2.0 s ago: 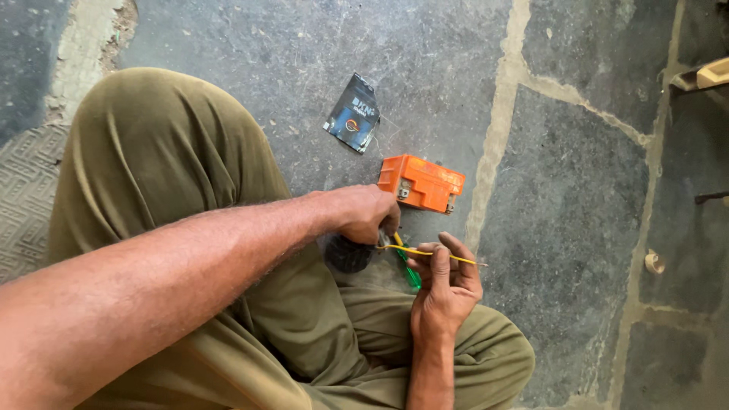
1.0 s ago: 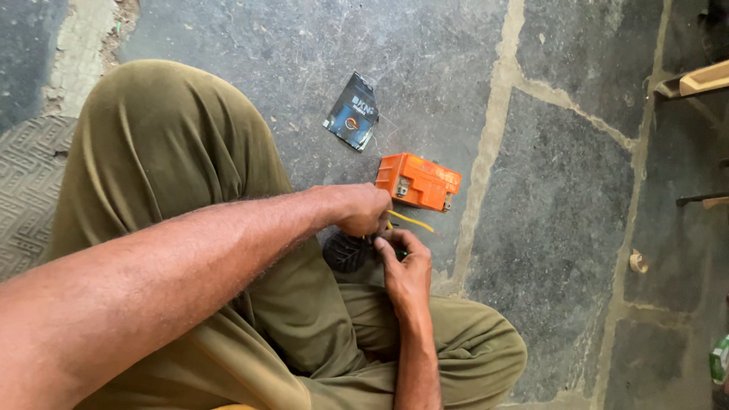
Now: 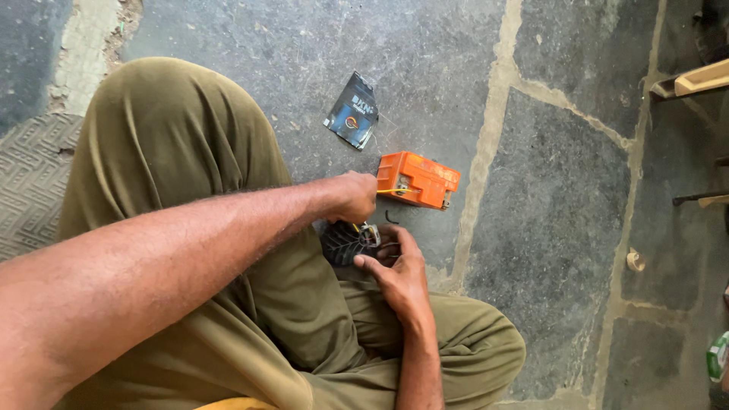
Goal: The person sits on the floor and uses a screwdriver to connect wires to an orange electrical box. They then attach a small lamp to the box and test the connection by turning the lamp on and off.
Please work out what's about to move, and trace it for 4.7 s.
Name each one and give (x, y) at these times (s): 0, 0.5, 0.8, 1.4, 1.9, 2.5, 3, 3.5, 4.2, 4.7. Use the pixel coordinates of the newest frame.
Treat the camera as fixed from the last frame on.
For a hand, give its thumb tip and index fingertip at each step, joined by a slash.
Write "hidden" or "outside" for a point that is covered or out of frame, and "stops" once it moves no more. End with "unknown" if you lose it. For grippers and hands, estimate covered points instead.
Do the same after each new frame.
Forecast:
small black lamp: (346, 243) (393, 263) (406, 258) (447, 241) (440, 228) (437, 220) (435, 219) (436, 223) (445, 220) (436, 218)
yellow wire: (380, 191) (387, 202) (389, 200) (404, 208) (413, 205) (404, 208) (400, 206) (396, 217) stops
left hand: (362, 208)/(354, 210) (393, 209)/(391, 222) (402, 201)/(407, 216) (408, 195)/(406, 192) (404, 164)/(405, 147) (410, 176)/(404, 148) (410, 176)/(402, 144) (395, 174)/(397, 161) (400, 173)/(401, 157) (398, 177)/(398, 170)
right hand: (358, 258)/(380, 226) (426, 240)/(407, 214) (415, 263)/(427, 201) (432, 238)/(470, 206) (430, 218)/(471, 195) (421, 210)/(459, 191) (418, 208)/(452, 191) (416, 215)/(451, 192) (424, 210)/(467, 190) (417, 208)/(454, 191)

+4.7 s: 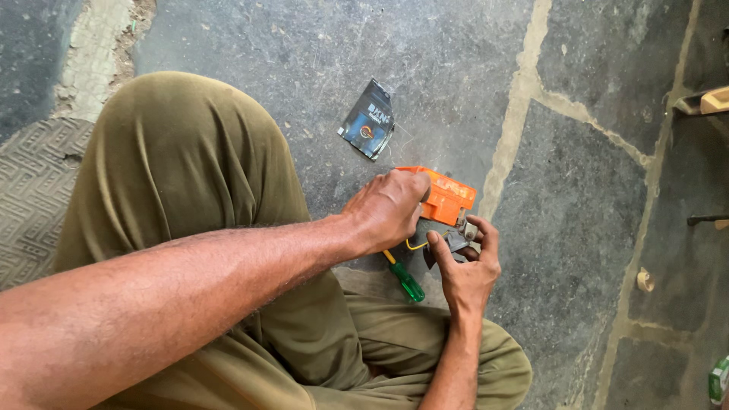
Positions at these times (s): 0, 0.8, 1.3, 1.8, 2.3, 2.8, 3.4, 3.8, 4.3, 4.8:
right hand: (431, 235)/(470, 219) (438, 240)/(467, 220) (447, 239)/(481, 222) (445, 236)/(478, 224) (442, 238)/(472, 224) (438, 234)/(472, 221) stops

